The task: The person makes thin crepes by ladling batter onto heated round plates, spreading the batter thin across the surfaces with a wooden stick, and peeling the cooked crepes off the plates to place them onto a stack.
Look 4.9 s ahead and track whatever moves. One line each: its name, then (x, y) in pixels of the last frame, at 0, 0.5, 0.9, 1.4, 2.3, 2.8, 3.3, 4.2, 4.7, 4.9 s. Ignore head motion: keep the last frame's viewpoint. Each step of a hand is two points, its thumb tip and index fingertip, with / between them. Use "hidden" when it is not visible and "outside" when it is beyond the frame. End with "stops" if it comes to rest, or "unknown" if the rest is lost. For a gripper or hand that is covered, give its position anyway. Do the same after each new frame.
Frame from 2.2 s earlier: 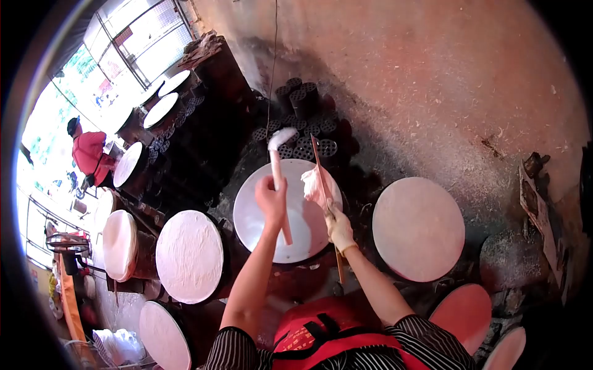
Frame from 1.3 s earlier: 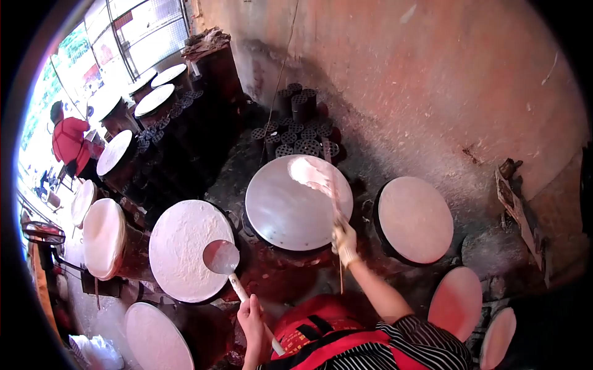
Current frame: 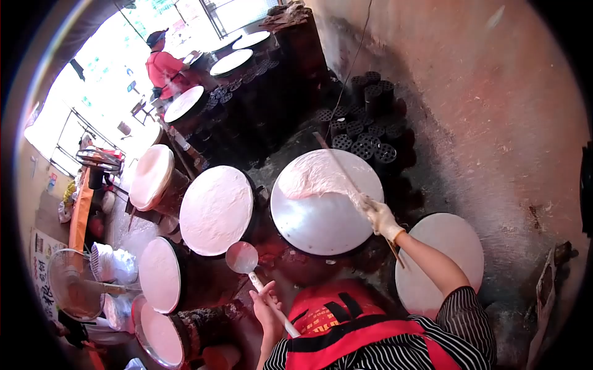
metal ladle with white handle: (258, 285) (267, 296) (262, 279) (205, 296) (206, 300) (244, 296) (248, 294) (243, 294) (288, 249) (261, 250)
long flat wooden stick: (359, 194) (343, 211) (357, 237) (282, 248) (283, 264) (333, 268) (335, 246) (344, 249) (307, 270) (312, 280)
left hand: (253, 290)/(272, 283) (266, 300)/(281, 300) (257, 290)/(272, 285) (203, 313)/(216, 302) (199, 311)/(218, 312) (245, 313)/(256, 299) (246, 310)/(260, 300) (244, 296)/(249, 299) (292, 249)/(292, 251) (261, 247)/(262, 253)
right hand: (362, 205)/(360, 201) (353, 221)/(345, 217) (360, 255)/(358, 246) (271, 275)/(274, 267) (281, 278)/(288, 264) (337, 286)/(339, 273) (338, 263)/(344, 252) (338, 256)/(345, 247) (305, 291)/(308, 282) (311, 287)/(315, 275)

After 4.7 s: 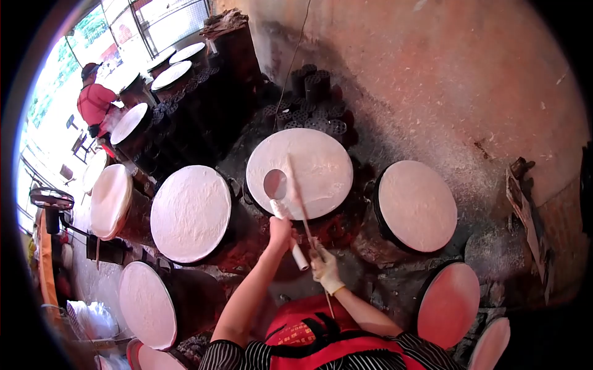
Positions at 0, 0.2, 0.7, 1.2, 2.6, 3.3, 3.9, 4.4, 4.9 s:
metal ladle with white handle: (283, 218) (266, 214) (251, 272) (213, 350) (122, 331) (118, 354) outside outside hidden
long flat wooden stick: (308, 231) (321, 232) (347, 209) (169, 328) hidden (125, 169) (139, 341) outside outside
thin round cooked crepe: (191, 214) (191, 214) (191, 214) (191, 214) (96, 179) (112, 201) stops
left hand: (287, 217)/(287, 220) (265, 212)/(268, 216) (254, 275)/(259, 276) (207, 353)/(218, 348) (124, 336)/(124, 330) (124, 360)/(122, 354) outside outside unknown
right hand: (313, 252)/(311, 244) (323, 237)/(320, 228) (354, 238)/(356, 226) (216, 321)/(205, 312) (57, 161)/(61, 159) (125, 183)/(129, 183) (138, 342)/(141, 339) outside outside

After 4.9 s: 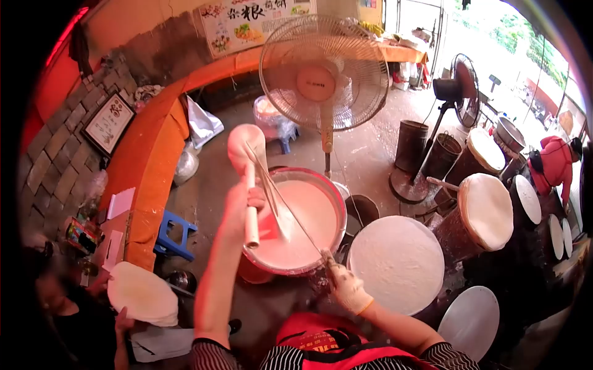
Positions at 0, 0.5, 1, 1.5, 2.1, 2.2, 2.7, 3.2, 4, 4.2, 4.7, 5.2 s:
metal ladle with white handle: (250, 180) (247, 180) (348, 247) (516, 347) (501, 343) (521, 338) (469, 352) (431, 345) (433, 361) (425, 366) outside outside
long flat wooden stick: (310, 240) (323, 222) (441, 336) (515, 356) outside outside (467, 366) (470, 365) (476, 350) (475, 361) (480, 357) outside
left hand: (246, 171)/(256, 179) (246, 176)/(251, 185) (341, 244)/(343, 255) (511, 347)/(512, 342) (498, 346)/(496, 346) (518, 340)/(517, 342) (458, 367)/(452, 369) (422, 345)/(416, 363) (429, 368)/outside outside outside outside
right hand: (329, 276)/(327, 252) (342, 269)/(341, 244) outside/(429, 364) outside outside outside (462, 367)/(464, 366) (463, 369)/(467, 365) (471, 361)/(469, 355) outside outside/(476, 367) outside

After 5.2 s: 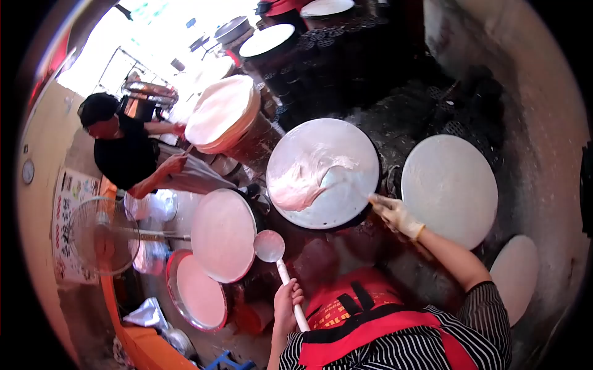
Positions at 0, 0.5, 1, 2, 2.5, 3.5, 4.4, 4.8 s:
metal ladle with white handle: (283, 273) (243, 292) (229, 312) (273, 294) (271, 289) (279, 245) (273, 285) (275, 297)
long flat wooden stick: (371, 199) (325, 247) (285, 235) (360, 227) (369, 216) (367, 228) (367, 231) (393, 214)
left hand: (293, 280)/(291, 285) (251, 301)/(250, 303) (236, 320)/(238, 319) (284, 305)/(284, 304) (273, 296)/(279, 295) (285, 245)/(285, 249) (277, 288)/(279, 291) (275, 300)/(281, 302)
right hand: (375, 206)/(369, 200) (319, 275)/(319, 259) (282, 245)/(290, 235) (371, 245)/(370, 234) (358, 233)/(360, 223) (367, 254)/(370, 241) (377, 262)/(382, 252) (403, 243)/(406, 234)

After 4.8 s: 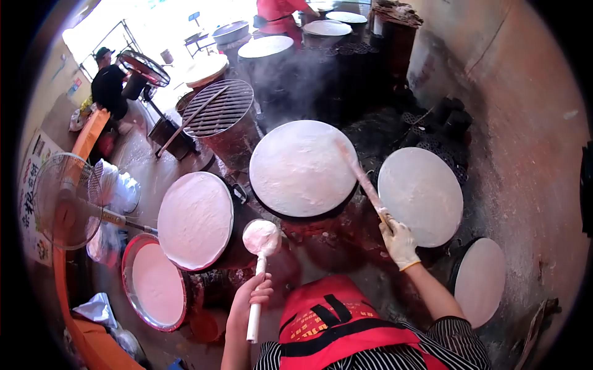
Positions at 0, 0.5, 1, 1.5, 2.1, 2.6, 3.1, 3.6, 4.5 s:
metal ladle with white handle: (260, 271) (200, 320) (146, 321) (127, 262) (133, 194) (177, 193) (145, 245) (150, 299) (173, 302)
long flat wooden stick: (375, 199) (224, 224) (150, 259) (186, 54) (247, 92) (219, 188) (198, 238) (183, 249) (188, 235)
thin round cooked crepe: (196, 220) (196, 220) (196, 220) (183, 104) (217, 110) stops
left hand: (260, 274)/(266, 277) (201, 324)/(206, 321) (148, 325)/(151, 322) (129, 270)/(131, 265) (131, 210)/(138, 202) (178, 213)/(176, 207) (145, 249)/(142, 240) (149, 298)/(156, 303) (172, 299)/(180, 296)
right hand: (384, 225)/(386, 218) (241, 250)/(243, 244) (164, 257)/(168, 250) (181, 65)/(188, 67) (242, 97)/(247, 101) (236, 221)/(234, 209) (201, 253)/(205, 243) (186, 254)/(189, 246) (193, 234)/(193, 229)

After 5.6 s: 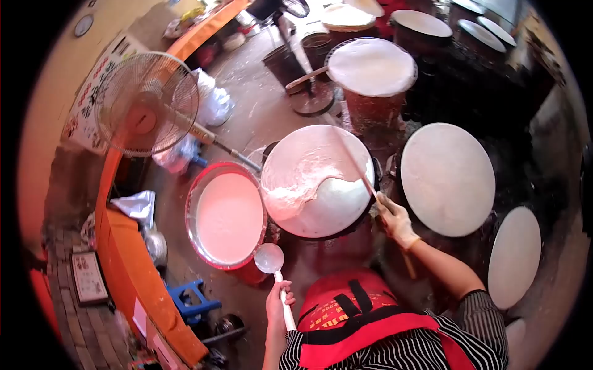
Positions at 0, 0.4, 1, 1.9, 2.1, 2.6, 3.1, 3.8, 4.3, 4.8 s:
metal ladle with white handle: (279, 280) (249, 289) (221, 316) (257, 303) (264, 299) (287, 295) (278, 284) (287, 277) (298, 251) (248, 289)
long flat wooden stick: (372, 192) (333, 265) (277, 228) (300, 252) (342, 245) (373, 191) (342, 230) (343, 235) (317, 247) (341, 263)
left hand: (277, 281)/(288, 283) (248, 291)/(258, 295) (222, 318)/(228, 319) (252, 304)/(266, 307) (260, 300)/(275, 304) (282, 297)/(298, 294) (280, 289)/(287, 291) (290, 281)/(294, 282) (302, 243)/(302, 245) (253, 291)/(253, 293)
right hand: (377, 209)/(375, 201) (341, 288)/(340, 275) (272, 236)/(279, 227) (314, 266)/(313, 255) (354, 263)/(352, 255) (381, 203)/(379, 191) (341, 243)/(345, 230) (356, 253)/(355, 240) (331, 269)/(329, 260) (338, 285)/(347, 274)

